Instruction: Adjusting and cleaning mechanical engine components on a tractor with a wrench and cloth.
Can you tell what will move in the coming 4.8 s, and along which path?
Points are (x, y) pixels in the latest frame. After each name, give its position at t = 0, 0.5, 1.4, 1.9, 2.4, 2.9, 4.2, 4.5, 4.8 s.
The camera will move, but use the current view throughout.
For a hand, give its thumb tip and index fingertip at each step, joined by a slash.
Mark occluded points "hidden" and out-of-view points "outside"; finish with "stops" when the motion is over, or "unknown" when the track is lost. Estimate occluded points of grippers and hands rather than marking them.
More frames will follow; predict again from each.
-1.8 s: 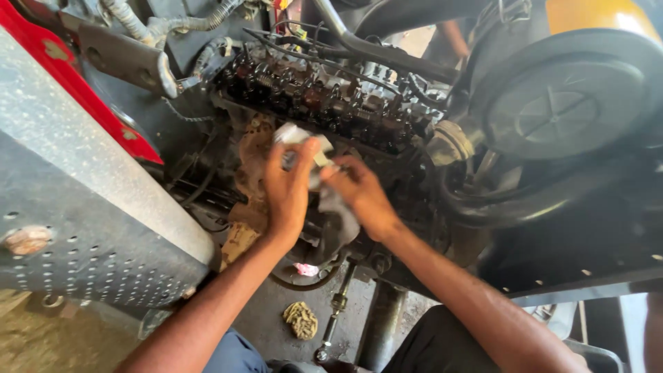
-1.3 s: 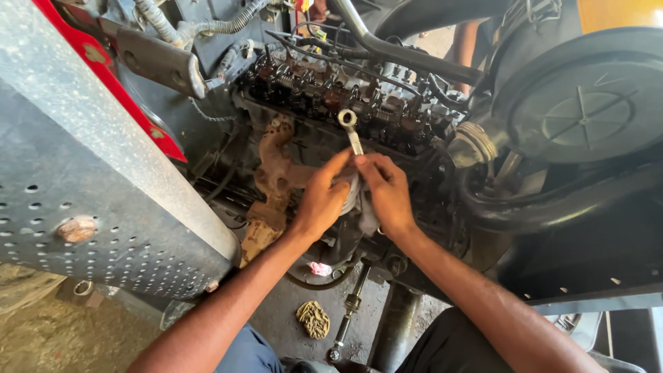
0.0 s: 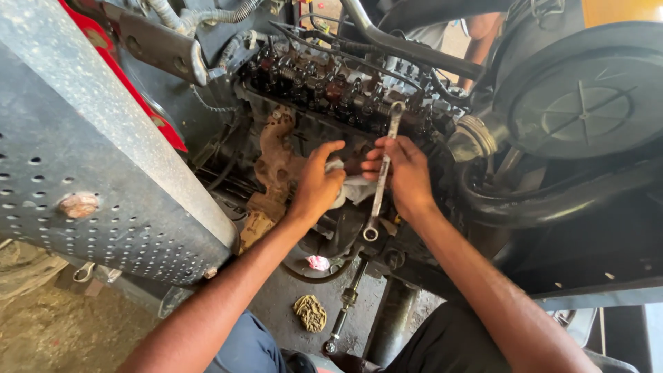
silver double-ended ring wrench: (384, 170) (368, 169) (310, 136) (310, 135) (295, 126) (296, 127) (331, 147) stops
grey cloth rag: (350, 186) (340, 221) (329, 185) (331, 184) (325, 176) (326, 176) (336, 194) stops
left hand: (339, 170)/(341, 144) (345, 169)/(351, 172) (293, 138)/(313, 135) (290, 138)/(310, 135) (279, 134)/(293, 129) (281, 133)/(294, 130) (310, 146)/(326, 150) (313, 147)/(329, 151) (313, 145)/(326, 145)
right hand: (394, 138)/(381, 144) (384, 136)/(373, 142) (358, 121)/(364, 105) (361, 121)/(371, 110) (339, 115)/(344, 103) (339, 117)/(346, 102) (353, 140)/(346, 144) (353, 136)/(348, 147) (354, 134)/(349, 144)

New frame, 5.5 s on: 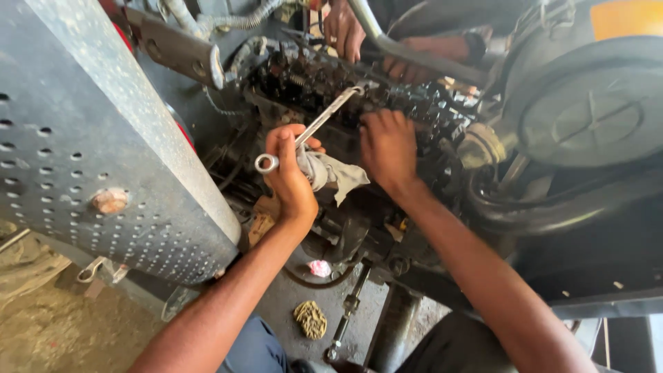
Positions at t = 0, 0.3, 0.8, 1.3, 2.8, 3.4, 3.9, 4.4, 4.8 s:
silver double-ended ring wrench: (315, 125) (307, 126) (305, 130) (301, 129) (320, 146) (323, 120) (299, 115) (297, 110) (306, 122)
grey cloth rag: (334, 174) (330, 175) (329, 177) (329, 175) (330, 188) (351, 216) (331, 205) (332, 207) (333, 201)
left hand: (286, 132)/(303, 130) (278, 133)/(291, 128) (279, 136)/(291, 132) (276, 136)/(288, 132) (300, 149)/(309, 147) (328, 177)/(333, 160) (319, 166)/(324, 165) (322, 169)/(325, 154) (320, 165)/(325, 170)
right hand: (363, 125)/(366, 119) (351, 118)/(346, 102) (346, 129)/(354, 112) (348, 128)/(355, 111) (328, 168)/(331, 171) (346, 95)/(332, 98) (319, 93)/(306, 99) (320, 92)/(308, 97) (323, 102)/(312, 106)

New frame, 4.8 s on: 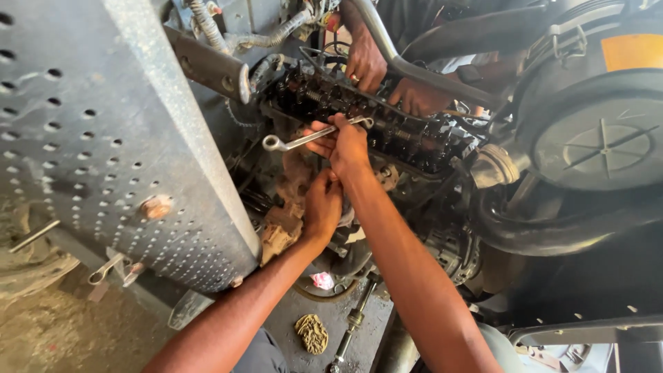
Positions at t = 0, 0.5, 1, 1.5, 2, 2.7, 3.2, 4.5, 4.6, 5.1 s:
silver double-ended ring wrench: (321, 133) (325, 135) (327, 136) (334, 134) (328, 139) (330, 135) (336, 141) stops
grey cloth rag: (347, 212) (329, 188) (316, 179) (314, 138) (297, 171) (316, 199) hidden hidden (320, 185) (320, 196)
left hand: (336, 176)/(339, 181) (310, 163)/(310, 149) (283, 154)/(289, 143) (289, 157)/(295, 137) (272, 153)/(285, 140) (277, 157)/(284, 146) (268, 160)/(273, 141) (275, 154)/(280, 138) stops
right hand: (339, 114)/(328, 118) (336, 118)/(329, 124) (323, 135)/(312, 146) (312, 131)/(316, 117) (302, 164)/(295, 143) (268, 154)/(270, 137) (276, 155)/(282, 155) stops

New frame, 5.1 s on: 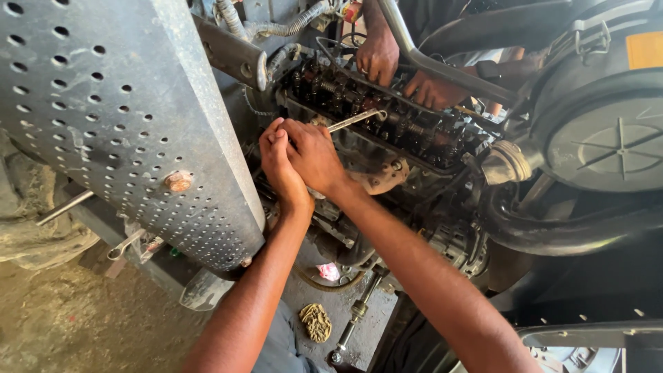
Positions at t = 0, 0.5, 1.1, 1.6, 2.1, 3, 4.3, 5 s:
silver double-ended ring wrench: (336, 126) (335, 125) (336, 107) (357, 184) (357, 181) (343, 166) (351, 138) (347, 138)
grey cloth rag: (317, 179) (317, 190) (323, 194) (344, 219) (352, 223) (349, 213) (360, 201) (358, 199)
left hand: (278, 135)/(280, 120) (276, 135)/(280, 119) (277, 147)/(286, 136) (333, 156)/(345, 161) (358, 167)/(355, 161) (340, 152)/(343, 141) (348, 135)/(358, 139) (347, 134)/(358, 137)
right hand: (277, 139)/(285, 136) (279, 138)/(283, 131) (285, 150)/(277, 131) (351, 135)/(342, 123) (354, 138)/(349, 129) (345, 141)/(327, 142) (360, 140)/(351, 148) (355, 141)/(349, 153)

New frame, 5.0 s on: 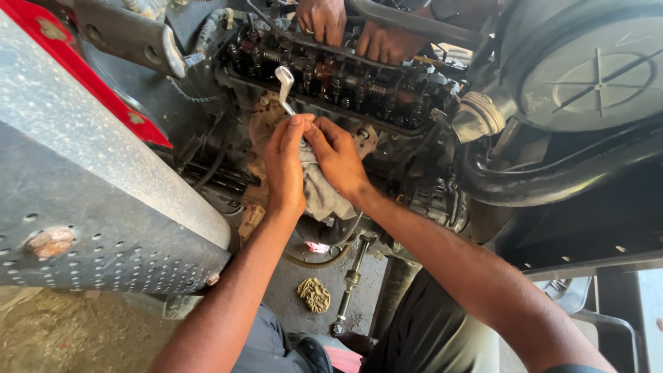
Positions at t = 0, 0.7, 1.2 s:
silver double-ended ring wrench: (297, 122) (324, 110) (319, 114)
grey cloth rag: (322, 189) (322, 195) (321, 204)
left hand: (294, 119)/(310, 119) (300, 127)/(306, 117) (307, 132)/(311, 118)
right hand: (308, 125)/(305, 139) (318, 111)/(315, 94) (308, 118)/(301, 101)

